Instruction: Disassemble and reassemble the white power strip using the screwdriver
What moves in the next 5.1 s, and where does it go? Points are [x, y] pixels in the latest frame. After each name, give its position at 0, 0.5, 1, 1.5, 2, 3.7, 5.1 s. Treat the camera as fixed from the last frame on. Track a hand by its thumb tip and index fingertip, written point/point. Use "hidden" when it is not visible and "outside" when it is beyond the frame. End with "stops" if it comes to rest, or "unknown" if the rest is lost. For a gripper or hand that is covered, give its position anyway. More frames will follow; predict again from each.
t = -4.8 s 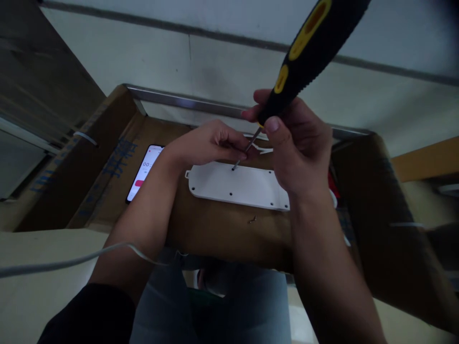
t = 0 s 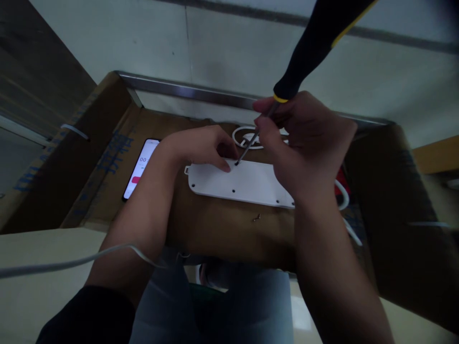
black and yellow screwdriver: [293, 78] [289, 79] [288, 80] [286, 79] [288, 80] [298, 81] [291, 94]
right hand: [260, 126]/[258, 132] [260, 126]/[257, 131] [259, 127]/[254, 126] [259, 124]/[254, 122] [258, 123]/[254, 122] [258, 128]/[286, 85] [262, 111]/[270, 93]

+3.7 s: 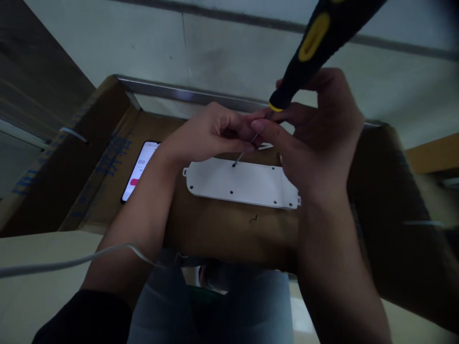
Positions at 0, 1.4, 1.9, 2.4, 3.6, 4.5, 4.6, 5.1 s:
black and yellow screwdriver: [290, 86] [283, 98] [275, 101] [274, 102] [189, 62] [197, 71] [194, 72] [182, 75]
right hand: [252, 131]/[279, 89] [256, 115]/[263, 98] [249, 117]/[259, 100] [249, 119]/[257, 98] [159, 42]/outside unknown

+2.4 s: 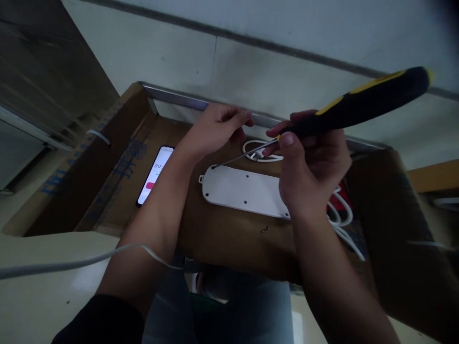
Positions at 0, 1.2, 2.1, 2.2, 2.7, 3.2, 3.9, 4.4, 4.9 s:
black and yellow screwdriver: [308, 127] [237, 86] [249, 98] [243, 97] [221, 94] [231, 89] [240, 81] [225, 85] [240, 86]
left hand: [251, 112]/[253, 129] [239, 125]/[239, 116] [237, 211]/[220, 157] [237, 200]/[220, 157] [212, 163]/[218, 160] [224, 154]/[222, 152] [229, 156]/[225, 151] [232, 154]/[209, 148] [228, 151]/[220, 150]
right hand: [282, 139]/[291, 122] [230, 76]/[242, 41] outside/[265, 31] unknown

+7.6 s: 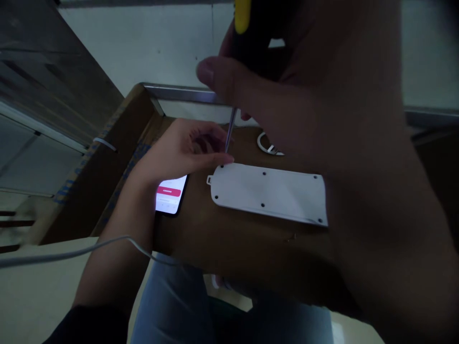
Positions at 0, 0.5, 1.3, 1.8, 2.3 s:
black and yellow screwdriver: [246, 63] [239, 62] [228, 60] [224, 52] [230, 73]
left hand: [233, 164]/[227, 154] [225, 189]/[224, 170] [229, 163]/[222, 162] [229, 157]/[226, 154] [192, 97]/[195, 131]

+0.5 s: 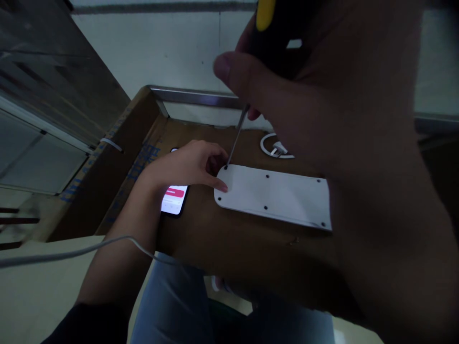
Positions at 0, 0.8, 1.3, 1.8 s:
black and yellow screwdriver: [247, 68] [236, 66] [233, 58] [239, 79]
left hand: [229, 190]/[227, 172] [233, 165]/[226, 164] [234, 159]/[230, 156] [200, 101]/[201, 133]

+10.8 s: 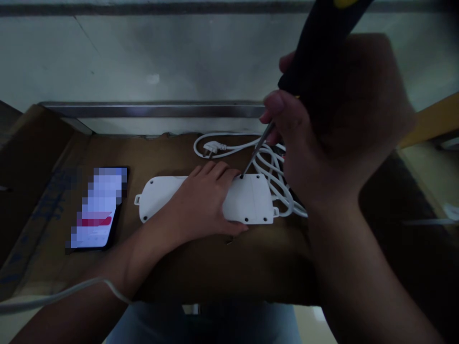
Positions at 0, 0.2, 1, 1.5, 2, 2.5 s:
black and yellow screwdriver: [296, 82] [286, 85] [287, 88] [306, 79] [429, 37] outside
left hand: [243, 227]/[238, 176] [244, 226]/[239, 176] [248, 228]/[240, 176] [245, 227]/[239, 176] [245, 222]/[240, 173] [209, 228]/[206, 168]
right hand: [272, 100]/[283, 79] [267, 108]/[269, 77] [265, 109]/[285, 95] [274, 99]/[302, 77] unknown

